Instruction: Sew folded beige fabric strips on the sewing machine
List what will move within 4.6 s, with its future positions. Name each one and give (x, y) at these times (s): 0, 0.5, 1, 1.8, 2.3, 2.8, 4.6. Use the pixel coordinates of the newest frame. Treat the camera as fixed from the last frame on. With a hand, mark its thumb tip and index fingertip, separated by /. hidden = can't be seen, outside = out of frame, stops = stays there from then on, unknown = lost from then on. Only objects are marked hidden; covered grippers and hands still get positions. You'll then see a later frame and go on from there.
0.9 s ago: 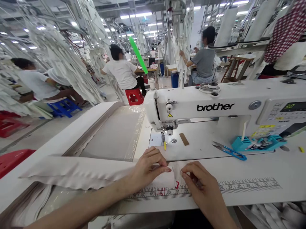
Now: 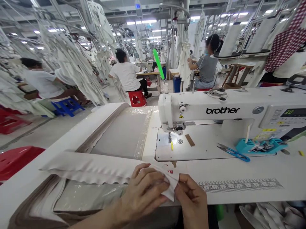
folded beige fabric strip: (105, 169) (102, 170) (102, 167) (106, 160) (111, 152) (111, 152) (108, 147)
left hand: (166, 196)/(166, 190) (170, 172)/(162, 176) (168, 191)/(175, 174) (168, 149)/(161, 154) (163, 150)/(162, 152) (164, 149)/(162, 153) unknown
right hand: (173, 184)/(170, 181) (166, 202)/(163, 212) (163, 202)/(171, 215) (171, 166)/(171, 177) (172, 168)/(173, 176) (175, 164)/(167, 161) (168, 150)/(167, 143)

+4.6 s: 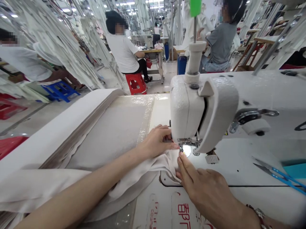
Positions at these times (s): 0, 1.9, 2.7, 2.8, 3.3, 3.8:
folded beige fabric strip: (76, 181) (99, 178) (98, 178) (96, 178) (81, 171) (55, 186)

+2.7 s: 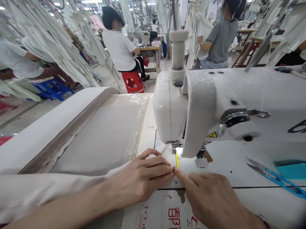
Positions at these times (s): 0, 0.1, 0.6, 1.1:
folded beige fabric strip: (76, 184) (75, 184) (58, 177) (30, 194)
left hand: (170, 178)/(179, 177) (168, 178)/(177, 178) (164, 149)/(171, 153) (141, 147)/(136, 152)
right hand: (196, 185)/(176, 170) (197, 191)/(175, 173) (193, 169)/(176, 157) (185, 167)/(172, 159)

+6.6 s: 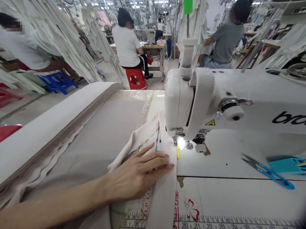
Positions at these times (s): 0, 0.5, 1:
folded beige fabric strip: (165, 178) (165, 166) (166, 157)
left hand: (154, 169)/(174, 166) (160, 144)/(173, 143) (165, 126)/(166, 127)

